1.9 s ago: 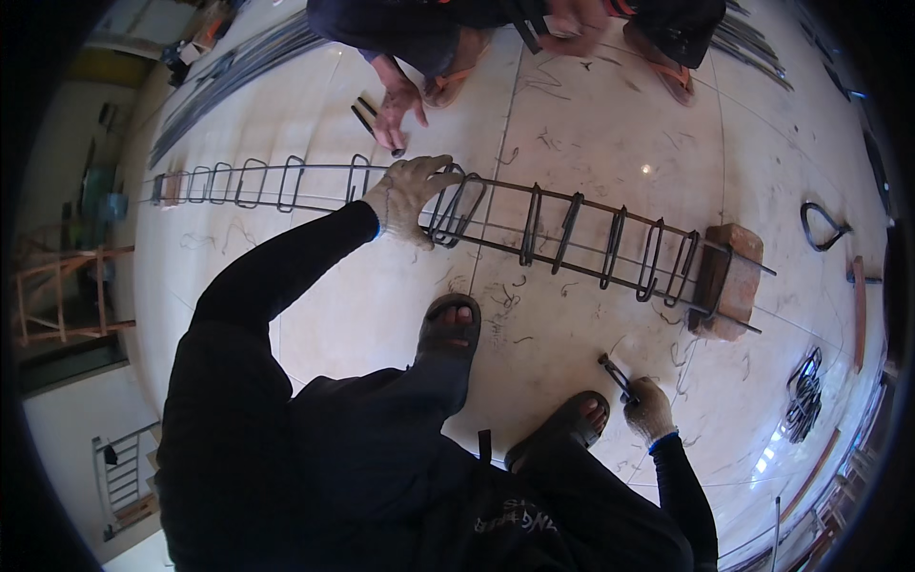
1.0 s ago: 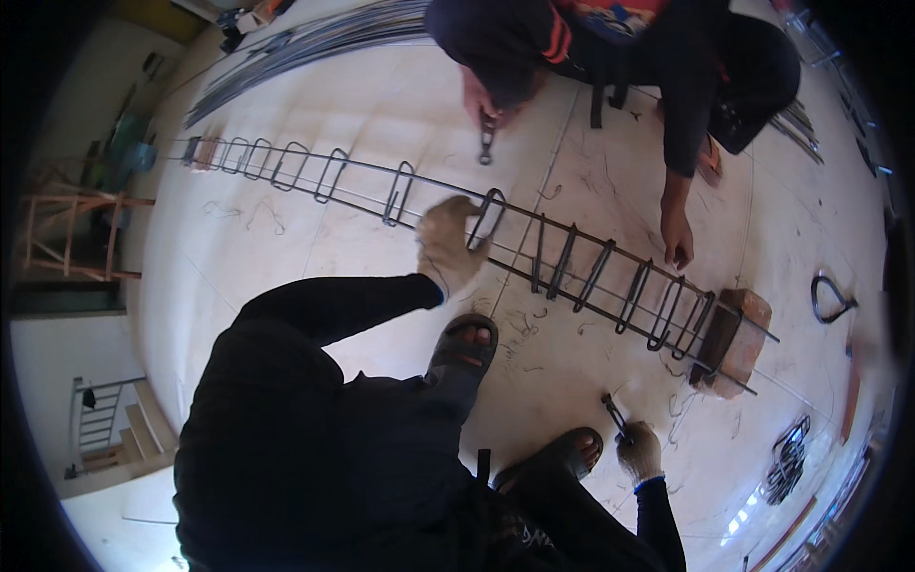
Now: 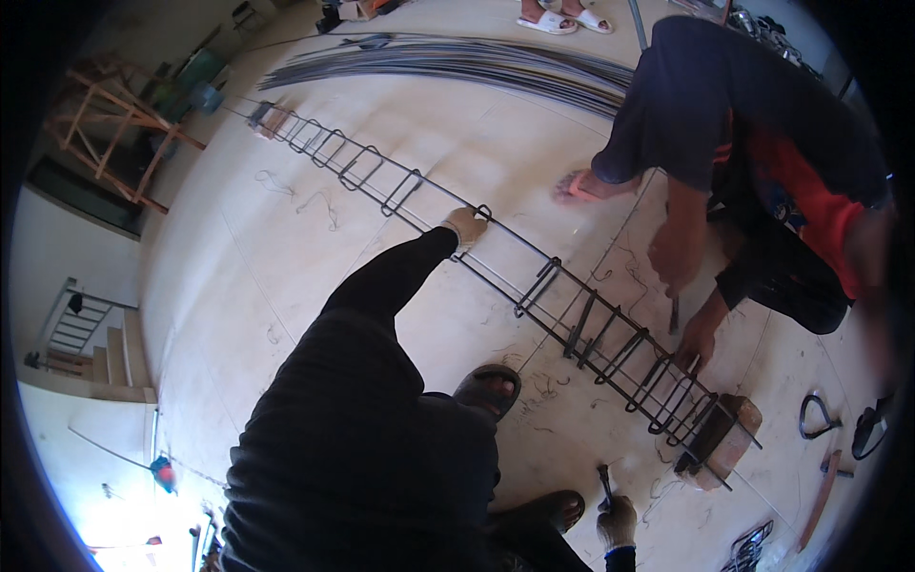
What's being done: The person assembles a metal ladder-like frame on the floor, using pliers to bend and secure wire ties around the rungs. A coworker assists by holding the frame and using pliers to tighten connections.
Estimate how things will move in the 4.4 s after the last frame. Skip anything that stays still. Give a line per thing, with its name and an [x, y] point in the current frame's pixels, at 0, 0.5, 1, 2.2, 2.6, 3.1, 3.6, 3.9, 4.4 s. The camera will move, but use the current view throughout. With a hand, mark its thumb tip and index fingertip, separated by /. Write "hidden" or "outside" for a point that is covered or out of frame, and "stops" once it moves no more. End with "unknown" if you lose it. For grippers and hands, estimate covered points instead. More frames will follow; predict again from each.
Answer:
black pincer pliers with yellow-marked handles: [606, 486] [598, 483] [594, 484] [713, 474] [611, 487] [596, 480] [598, 492] stops
rectangular steel stirrup: [473, 227] [454, 227] [480, 242] stops
left hand: [485, 223]/[476, 217] [465, 219]/[453, 207] [546, 285]/[559, 258] [556, 295]/[575, 273] [557, 306]/[570, 291] [553, 304]/[572, 288] [550, 310]/[571, 287] stops
right hand: [608, 514]/[604, 510] [597, 505]/[597, 503] [592, 518]/[587, 506] [693, 517]/[696, 495] [604, 524]/[600, 507] [581, 503]/[587, 494] [617, 476]/[642, 457] [632, 495]/[655, 487] [618, 471]/[631, 459]

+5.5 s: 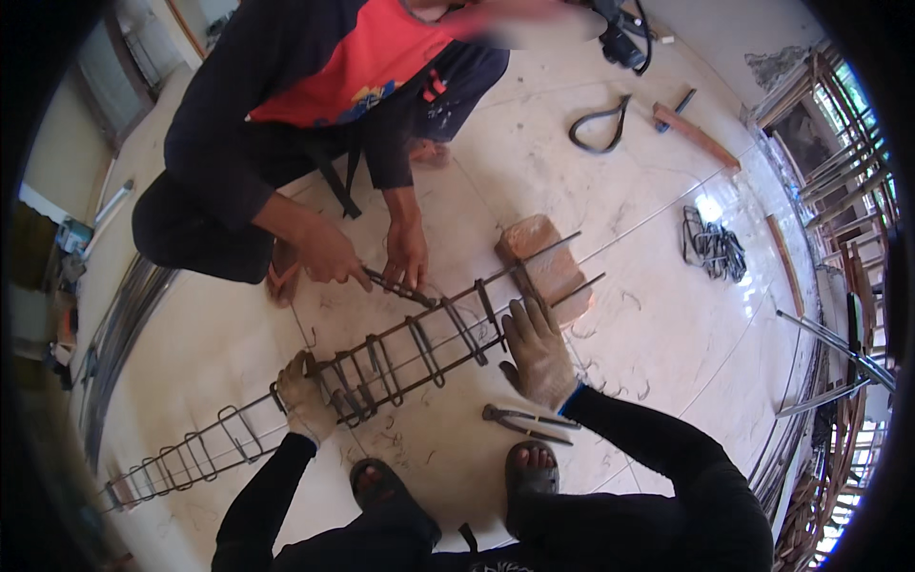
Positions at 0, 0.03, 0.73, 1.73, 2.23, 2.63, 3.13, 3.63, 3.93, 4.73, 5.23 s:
black pincer pliers with yellow-marked handles: [526, 423] [526, 423] [526, 423] [526, 423] [526, 423] [526, 423] [526, 423] [526, 423] [526, 423] [505, 413] [508, 397]
right hand: [511, 361]/[509, 314] [511, 359]/[508, 311] [530, 359]/[525, 336] [506, 113]/[494, 129] [530, 150]/[508, 170] [501, 317]/[506, 329] [482, 356]/[441, 315] [504, 321]/[492, 268] [536, 342]/[534, 319] [501, 413]/[500, 388] [510, 401]/[502, 390]

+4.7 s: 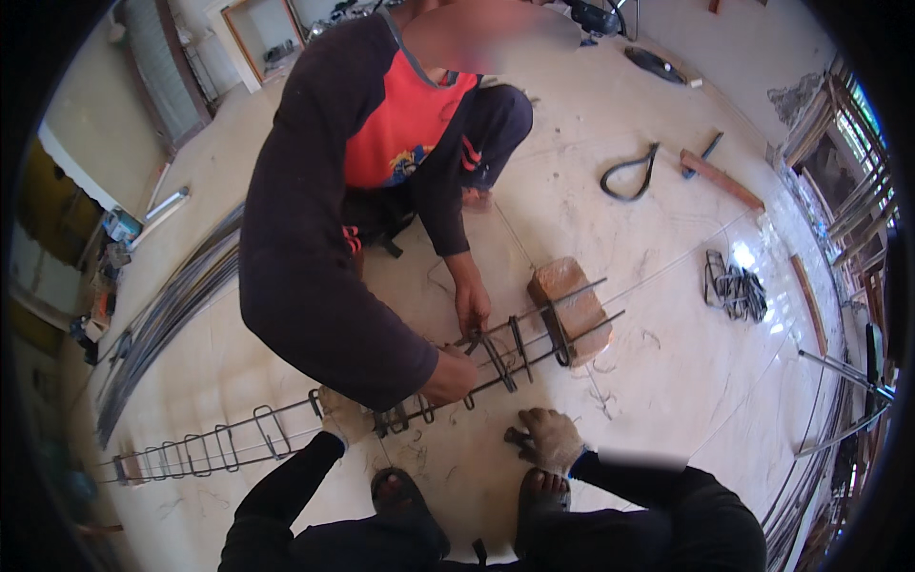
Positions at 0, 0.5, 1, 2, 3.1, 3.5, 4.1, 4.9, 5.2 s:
black pincer pliers with yellow-marked handles: [526, 443] [531, 428] [536, 427] [538, 431] [586, 414] [583, 337] [573, 272] [517, 282] [514, 284]
left hand: [372, 409]/[364, 380] [369, 408]/[356, 371] [373, 409]/[359, 371] [377, 411]/[361, 385] [364, 413]/[360, 386] [373, 402]/[359, 373] [379, 400]/[362, 368] stops
right hand: [522, 444]/[524, 421] [532, 434]/[526, 423] [532, 431]/[529, 420] [543, 456]/[549, 434] [590, 435]/[581, 405] [607, 371]/[593, 359] [603, 272]/[589, 264] [531, 247]/[517, 259] [524, 262]/[505, 261]

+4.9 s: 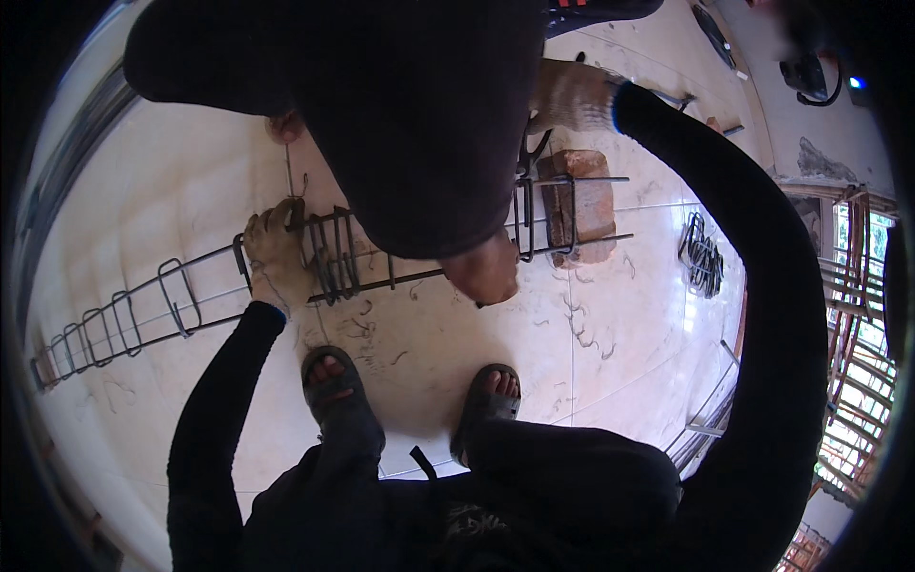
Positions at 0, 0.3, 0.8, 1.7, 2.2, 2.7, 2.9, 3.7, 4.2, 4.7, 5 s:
black pincer pliers with yellow-marked handles: [532, 150] [528, 151] [519, 148] [504, 141] [528, 143] [530, 148] [513, 147] [521, 149] [545, 150] [565, 187] [553, 225]
right hand: [552, 118]/[530, 125] [539, 131]/[513, 121] [514, 126]/[491, 113] [511, 126]/[494, 116] [543, 126]/[531, 140] [516, 137]/[498, 124] [507, 138]/[487, 130] [509, 130]/[510, 128] [548, 144]/[550, 142] [566, 198]/[577, 193] [563, 242]/[571, 238]

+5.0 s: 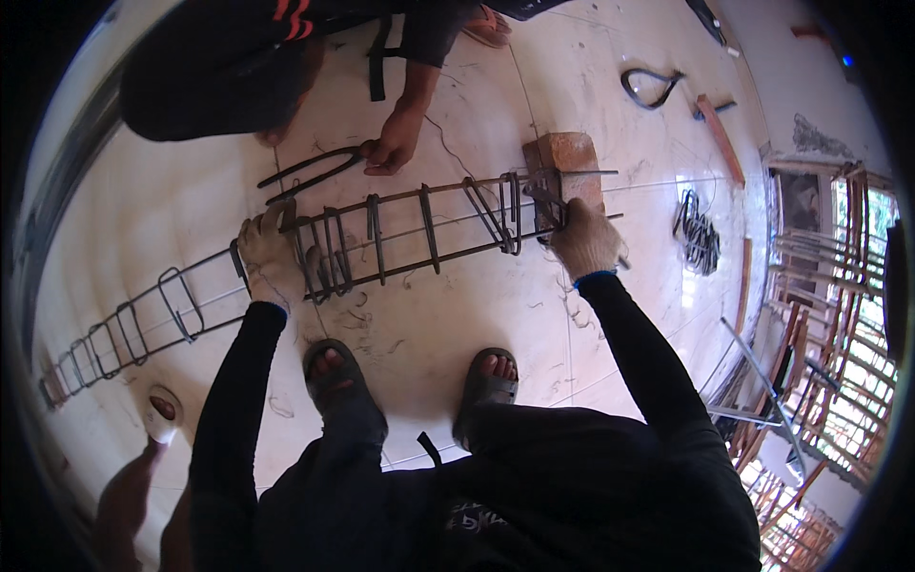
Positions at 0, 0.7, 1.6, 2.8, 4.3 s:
black pincer pliers with yellow-marked handles: [550, 210] [539, 216] [502, 307] [522, 315] [529, 329]
left hand: [309, 247]/[292, 206] [293, 254]/[288, 221] [509, 184]/[489, 161] [480, 194]/[479, 187] [486, 159]/[478, 157]
right hand: [560, 228]/[568, 224] [559, 245]/[566, 218] [513, 336]/[506, 324] [532, 325]/[524, 317] [511, 211]/[518, 200]

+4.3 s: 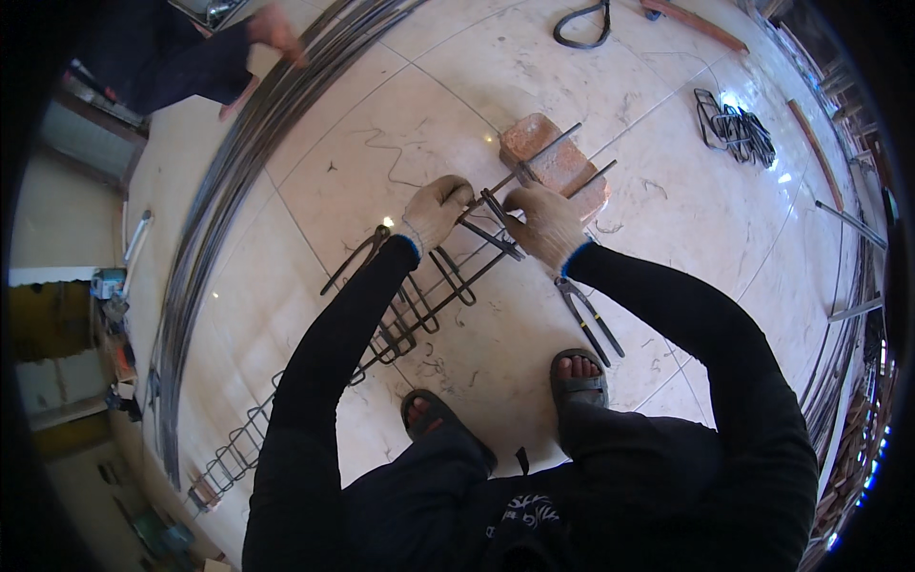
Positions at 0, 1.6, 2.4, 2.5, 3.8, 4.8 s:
rectangular steel stirrup: [500, 217] [500, 215] [507, 238] [507, 235] [501, 214] [502, 216]
left hand: [467, 192]/[466, 194] [482, 204]/[478, 200] [508, 190]/[493, 188] [510, 186]/[496, 184] [477, 214]/[480, 203] [478, 209]/[474, 209]

